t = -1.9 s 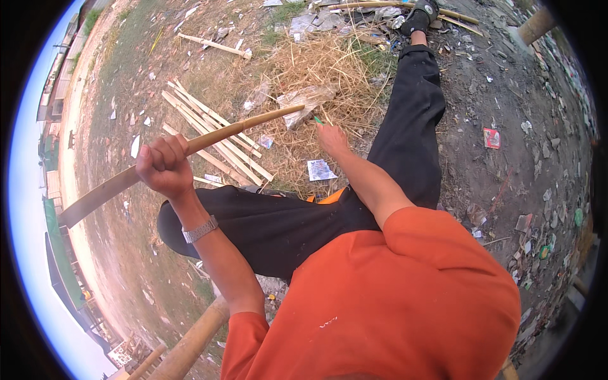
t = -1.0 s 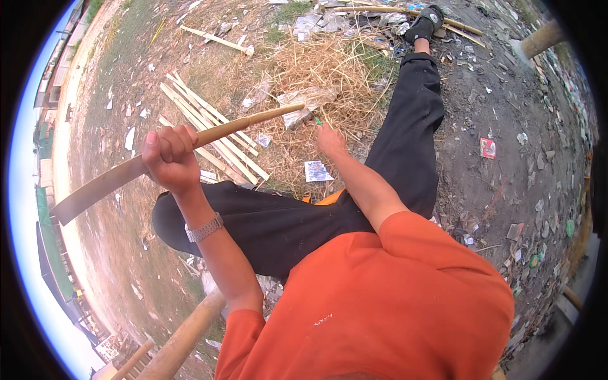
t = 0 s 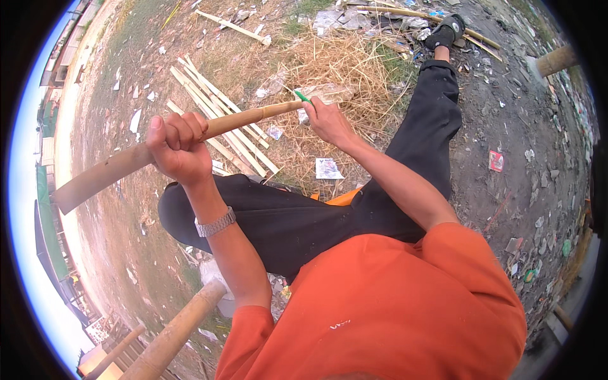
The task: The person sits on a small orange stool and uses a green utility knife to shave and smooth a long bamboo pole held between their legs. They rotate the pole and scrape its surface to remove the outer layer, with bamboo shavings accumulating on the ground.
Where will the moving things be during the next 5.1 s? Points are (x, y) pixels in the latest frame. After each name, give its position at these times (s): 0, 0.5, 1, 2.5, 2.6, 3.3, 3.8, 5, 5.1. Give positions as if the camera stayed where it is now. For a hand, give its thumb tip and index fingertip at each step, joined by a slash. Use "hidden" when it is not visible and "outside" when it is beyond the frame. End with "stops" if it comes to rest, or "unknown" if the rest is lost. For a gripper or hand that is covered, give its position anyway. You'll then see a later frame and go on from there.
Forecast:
long bamboo strip: (217, 126) (229, 125) (229, 126) (223, 124) (225, 124) (226, 126) (217, 131) (234, 126) (234, 127)
green utility knife: (302, 97) (314, 116) (304, 119) (312, 108) (305, 111) (295, 116) (291, 115) (312, 118) (302, 115)
left hand: (153, 122)/(169, 152) (169, 121)/(184, 152) (170, 122)/(184, 151) (162, 119)/(179, 148) (166, 121)/(181, 149) (164, 129)/(180, 156) (156, 128)/(170, 153) (167, 123)/(182, 154) (167, 125)/(182, 156)
right hand: (309, 105)/(314, 112) (317, 124)/(325, 131) (312, 127)/(319, 133) (319, 119)/(319, 128) (312, 126)/(308, 132) (299, 128)/(308, 136) (305, 126)/(314, 126) (316, 120)/(321, 143) (312, 120)/(317, 145)

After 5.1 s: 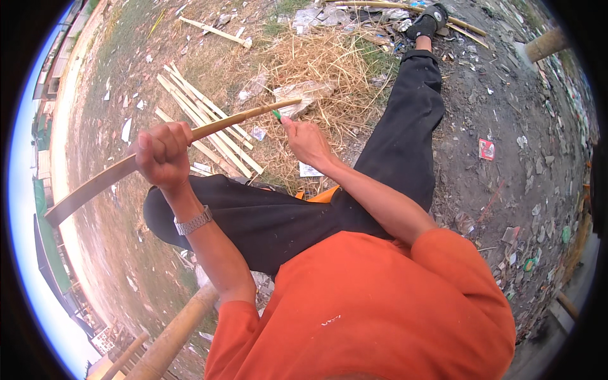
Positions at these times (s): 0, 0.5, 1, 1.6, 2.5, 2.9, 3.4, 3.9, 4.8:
long bamboo strip: (201, 132) (202, 132) (195, 131) (202, 128) (207, 124) (207, 123) (208, 126) (205, 123) (207, 120)
green utility knife: (278, 115) (264, 121) (260, 116) (283, 117) (265, 117) (266, 116) (275, 116) (282, 115) (291, 108)
left hand: (140, 135)/(158, 162) (141, 134)/(158, 161) (136, 132)/(152, 158) (145, 132)/(160, 158) (144, 121)/(161, 150) (144, 119)/(160, 150) (140, 123)/(156, 153) (135, 119)/(151, 150) (136, 122)/(151, 151)
right hand: (287, 119)/(295, 143) (273, 125)/(286, 149) (276, 122)/(287, 137) (287, 124)/(296, 145) (276, 120)/(287, 145) (275, 120)/(287, 146) (287, 119)/(296, 144) (291, 120)/(298, 142) (293, 117)/(301, 137)

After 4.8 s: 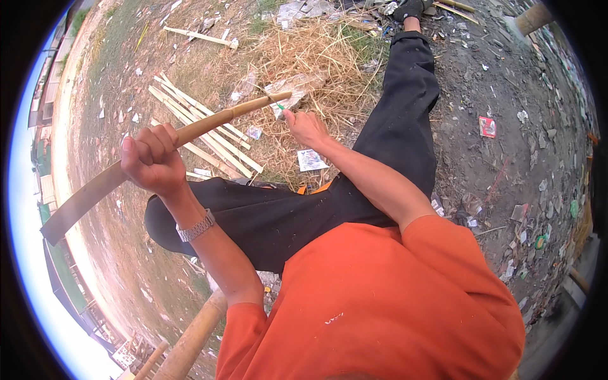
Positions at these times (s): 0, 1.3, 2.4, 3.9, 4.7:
long bamboo strip: (193, 131) (190, 134) (187, 139) (187, 144) (182, 147)
green utility knife: (281, 107) (285, 109) (301, 97) (266, 117) (287, 104)
left hand: (124, 143)/(143, 169) (123, 145)/(143, 171) (118, 154)/(138, 178) (121, 150)/(145, 173) (128, 147)/(145, 169)
right hand: (284, 116)/(296, 136) (290, 112)/(300, 129) (303, 101)/(310, 124) (270, 118)/(290, 144) (291, 112)/(300, 125)

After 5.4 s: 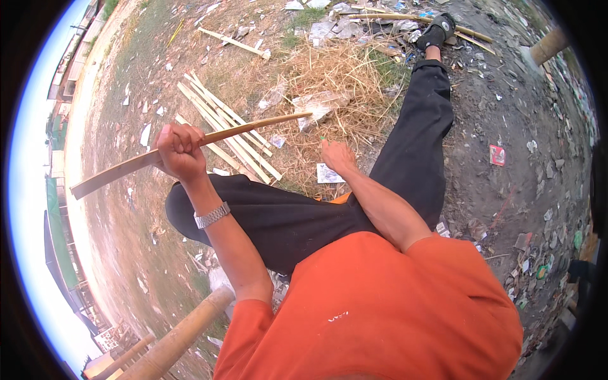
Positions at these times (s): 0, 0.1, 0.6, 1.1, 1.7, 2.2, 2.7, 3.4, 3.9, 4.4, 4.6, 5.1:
long bamboo strip: (213, 138) (217, 136) (222, 136) (225, 132) (220, 130) (222, 130) (221, 130) (218, 129) (216, 126) (218, 121) (217, 120) (209, 131)
green utility knife: (324, 140) (307, 119) (290, 128) (319, 130) (319, 136) (301, 124) (311, 127) (302, 123) (310, 121) (306, 117) (301, 117) (324, 129)
left hand: (166, 130)/(176, 151) (167, 127)/(177, 149) (169, 128)/(180, 151) (170, 125)/(179, 149) (164, 126)/(175, 149) (169, 134)/(177, 159) (172, 124)/(180, 148) (165, 123)/(176, 144) (165, 114)/(176, 135) (165, 110)/(175, 132) (166, 107)/(175, 130) (160, 117)/(169, 140)
right hand: (318, 134)/(325, 152) (310, 125)/(315, 144) (298, 132)/(306, 151) (322, 132)/(330, 147) (321, 135)/(328, 151) (303, 127)/(313, 147) (317, 126)/(325, 140) (304, 123)/(313, 137) (313, 122)/(319, 139) (309, 122)/(312, 139) (304, 119)/(313, 134) (327, 127)/(332, 139)

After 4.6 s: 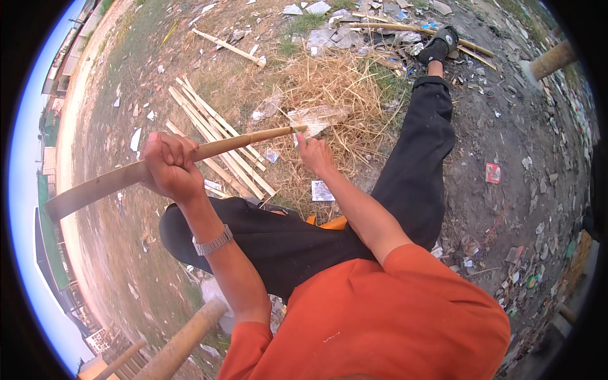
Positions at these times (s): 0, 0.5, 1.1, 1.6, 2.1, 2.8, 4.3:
long bamboo strip: (209, 150) (200, 161) (211, 149) (214, 146) (211, 156) (204, 159) (212, 158)
green utility knife: (295, 132) (319, 144) (302, 137) (313, 141) (303, 132) (308, 133) (310, 142)
left hand: (151, 135)/(163, 162) (145, 145)/(157, 171) (150, 132)/(162, 162) (151, 130)/(165, 158) (150, 141)/(162, 169) (143, 153)/(156, 177) (153, 150)/(166, 176)
right hand: (299, 135)/(307, 149) (322, 143)/(327, 155) (305, 138)/(307, 151) (314, 139)/(319, 153) (305, 134)/(310, 150) (310, 137)/(316, 150) (310, 142)/(320, 154)

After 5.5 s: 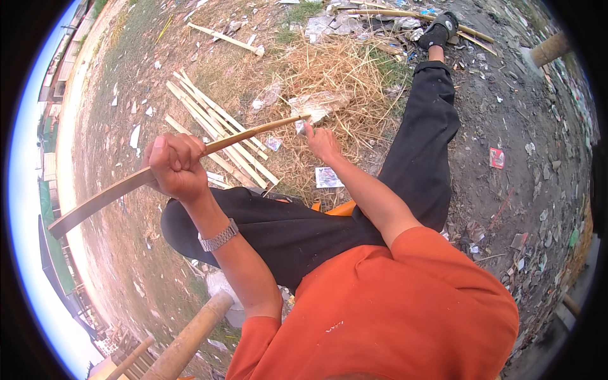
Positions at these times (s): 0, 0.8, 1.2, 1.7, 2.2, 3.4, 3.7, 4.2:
long bamboo strip: (216, 146) (209, 153) (208, 148) (197, 152) (203, 149) (216, 155) stops
green utility knife: (305, 123) (320, 125) (311, 123) (321, 116) (310, 120) (306, 140) (313, 138) (298, 136)
left hand: (154, 140)/(169, 166) (152, 147)/(167, 171) (149, 144)/(163, 169) (137, 146)/(152, 166) (144, 142)/(159, 168) (164, 152)/(174, 178) stops
right hand: (308, 124)/(315, 139) (317, 125)/(327, 135) (313, 123)/(322, 137) (321, 117)/(330, 132) (313, 122)/(324, 135) (298, 135)/(310, 155) (306, 136)/(318, 154) (301, 135)/(311, 155)

